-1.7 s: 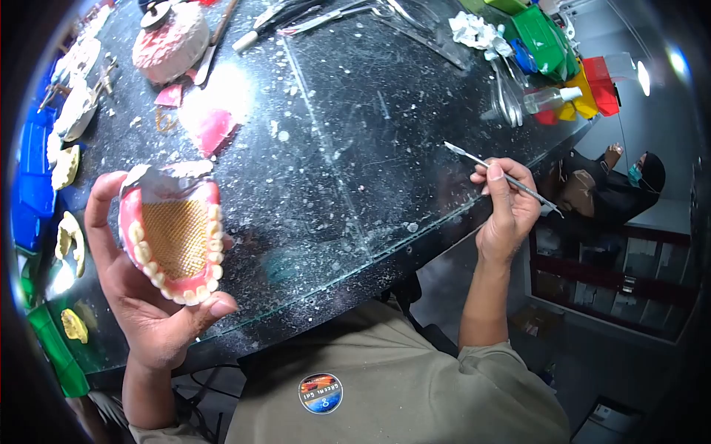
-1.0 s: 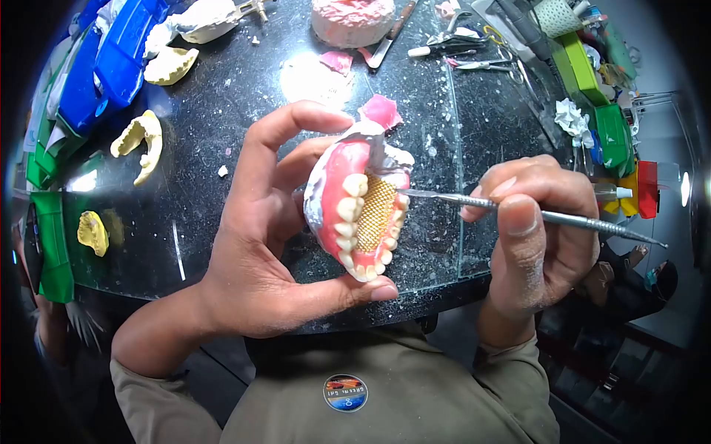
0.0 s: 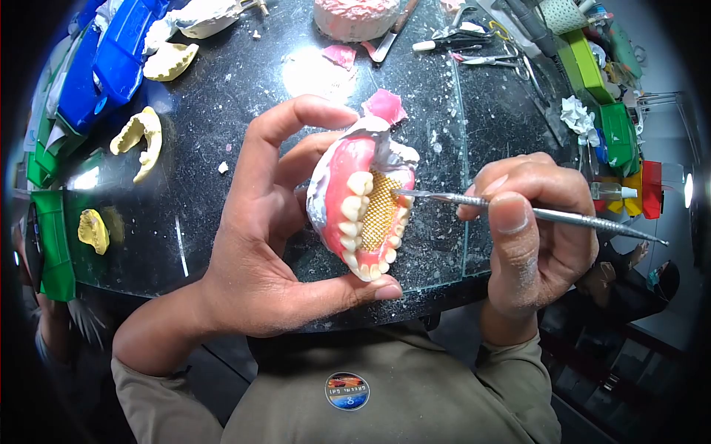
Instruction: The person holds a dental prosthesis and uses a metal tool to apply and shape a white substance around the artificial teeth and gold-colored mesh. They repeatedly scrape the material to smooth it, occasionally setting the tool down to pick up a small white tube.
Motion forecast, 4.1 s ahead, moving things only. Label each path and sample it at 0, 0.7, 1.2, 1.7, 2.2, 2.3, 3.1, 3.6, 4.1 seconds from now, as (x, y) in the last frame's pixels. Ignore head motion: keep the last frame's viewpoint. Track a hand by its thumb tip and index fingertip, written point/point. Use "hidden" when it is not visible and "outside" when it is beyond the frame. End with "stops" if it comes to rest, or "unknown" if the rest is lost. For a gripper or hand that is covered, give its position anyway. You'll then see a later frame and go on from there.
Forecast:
metal wax carving tool: (571, 231) (585, 240) (574, 246) (573, 231) (543, 216) (541, 214) hidden hidden (598, 215)
left hand: (388, 292)/(331, 98) (394, 284)/(332, 117) (404, 286)/(303, 94) (409, 290)/(318, 92) (390, 294)/(329, 94) (390, 293)/(330, 94) unknown

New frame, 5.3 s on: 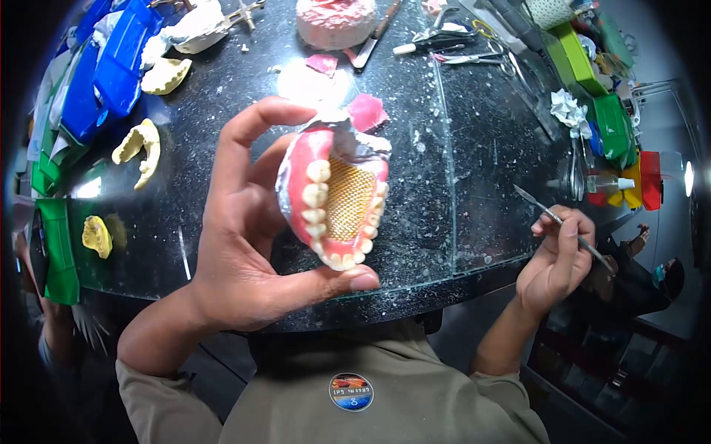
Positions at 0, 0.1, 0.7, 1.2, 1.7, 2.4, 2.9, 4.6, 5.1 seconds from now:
denture with gold mesh on plaster cast: (336, 192) (335, 193) (329, 189) (329, 189) (327, 188) (328, 180) (335, 180) (327, 186) (327, 187)
metal wax carving tool: (567, 226) (566, 223) (509, 191) (503, 188) (501, 187) (580, 228) (564, 242) (505, 189) (504, 188)
left hand: (375, 286)/(323, 117) (367, 291)/(303, 102) (361, 281)/(293, 99) (360, 280)/(294, 98) (360, 282)/(290, 96) (372, 272)/(336, 156) (397, 275)/(279, 98) (362, 277)/(289, 88) (361, 279)/(288, 92)
right hand: (575, 225)/(566, 215) (584, 224)/(569, 207) (494, 186)/(483, 162) (483, 181)/(475, 159) (479, 182)/(474, 159) (584, 223)/(580, 214) (563, 233)/(561, 228) (482, 187)/(477, 164) (483, 186)/(478, 163)

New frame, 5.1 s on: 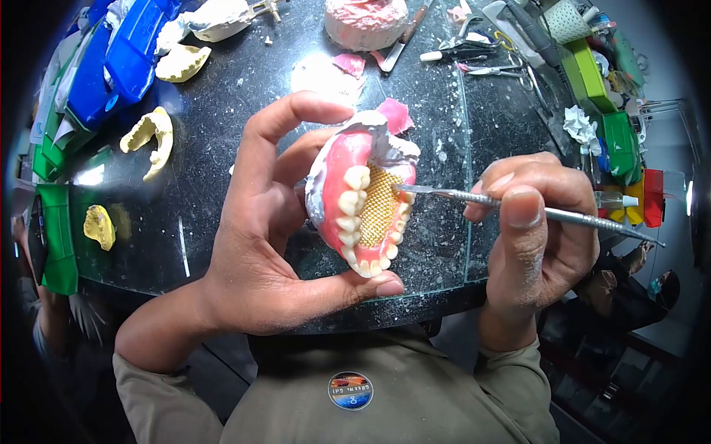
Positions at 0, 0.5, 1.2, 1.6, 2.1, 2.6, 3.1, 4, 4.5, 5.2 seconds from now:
denture with gold mesh on plaster cast: (363, 195) (362, 195) (381, 193) (378, 195) (370, 201) (365, 201) (365, 199) (364, 195) (360, 191) (374, 192)
metal wax carving tool: (538, 211) (544, 212) (573, 259) (571, 258) (577, 242) (553, 214) (543, 206) (544, 209) (592, 235) (571, 260)
left hand: (388, 288)/(326, 93) (390, 291)/(325, 90) (429, 288)/(365, 148) (433, 292)/(363, 151) (413, 291)/(389, 181) (389, 295)/(331, 93) unknown
right hand: (522, 209)/(513, 183) (552, 218)/(530, 184) (571, 250)/(570, 244) (570, 248)/(567, 243) (589, 241)/(579, 230) (544, 215)/(528, 183) (524, 203)/(516, 177) (533, 208)/(520, 176) (597, 236)/(593, 221) (569, 250)/(566, 245)

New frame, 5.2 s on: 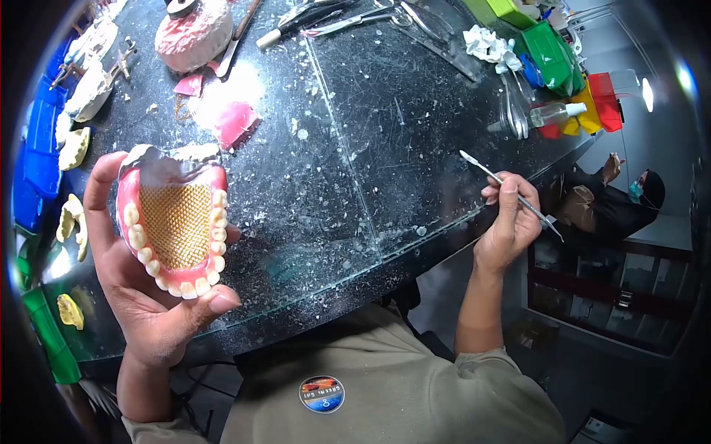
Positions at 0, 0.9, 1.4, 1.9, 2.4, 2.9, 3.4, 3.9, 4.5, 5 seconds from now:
metal wax carving tool: (514, 193) (496, 174) (270, 169) (264, 170) (265, 169) (260, 169) (493, 141) (512, 198) (508, 194) (496, 181)
left hand: (232, 305)/(166, 166) (233, 303)/(180, 173) (232, 300)/(127, 146) (234, 301)/(126, 146) (234, 302)/(125, 146) (232, 303)/(123, 146) (226, 305)/(152, 164) (232, 296)/(139, 153) (228, 301)/(125, 153) (230, 304)/(169, 167)
right hand: (508, 183)/(503, 178) (523, 176)/(496, 158) (224, 181)/(262, 136) (219, 184)/(255, 139) (219, 182)/(254, 138) (217, 185)/(251, 139) (529, 142)/(502, 114) (507, 190)/(507, 184) (503, 187)/(500, 180) (517, 182)/(497, 166)

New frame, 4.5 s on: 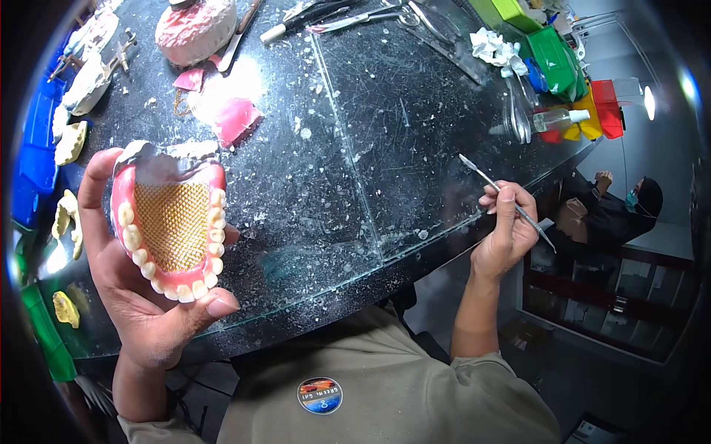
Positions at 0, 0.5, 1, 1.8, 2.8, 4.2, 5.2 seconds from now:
denture with gold mesh on plaster cast: (170, 220) (173, 226) (163, 230) (162, 227) hidden (137, 209) (152, 208)
metal wax carving tool: (511, 200) (504, 188) (269, 209) (266, 198) (261, 195) (365, 166) (511, 201)
left hand: (233, 311)/(122, 149) (233, 311)/(168, 166) (232, 312)/(115, 144) (230, 309)/(118, 145) unknown
right hand: (507, 192)/(504, 185) (525, 191)/(505, 174) (205, 231)/(271, 157) (210, 220)/(256, 154) (206, 216)/(255, 150) (410, 214)/(414, 109) (504, 191)/(504, 186)

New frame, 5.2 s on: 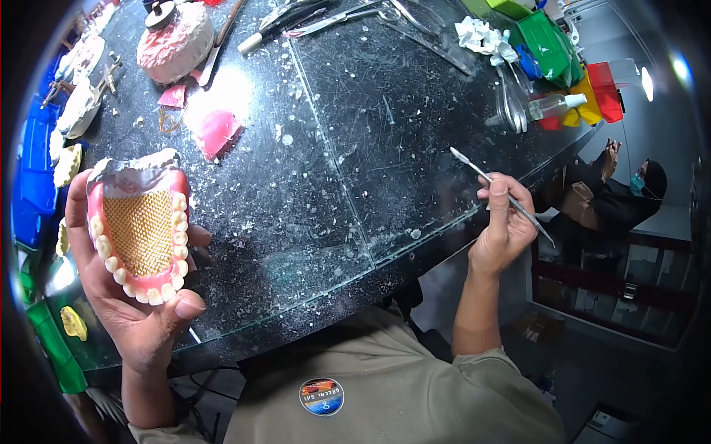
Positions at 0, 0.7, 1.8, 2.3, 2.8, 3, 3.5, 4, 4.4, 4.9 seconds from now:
denture with gold mesh on plaster cast: (139, 226) (139, 230) (134, 240) (133, 241) (135, 240) (135, 240) (134, 242) (135, 238) (144, 234) (145, 229)
metal wax carving tool: (507, 193) (507, 195) (142, 231) (146, 205) (146, 207) (147, 209) (145, 211) (239, 168) (514, 194) (507, 197)
left hand: (200, 309)/(94, 172) (206, 315)/(94, 176) (200, 324)/(95, 169) (200, 316)/(92, 169) (204, 317)/(94, 171) unknown
right hand: (498, 184)/(498, 179) (499, 186)/(498, 179) (77, 290)/(185, 139) (106, 232)/(173, 150) (118, 240)/(168, 158) (114, 239)/(172, 159) (111, 244)/(174, 162) (209, 293)/(269, 89) (509, 187)/(509, 173) (497, 188)/(496, 179)

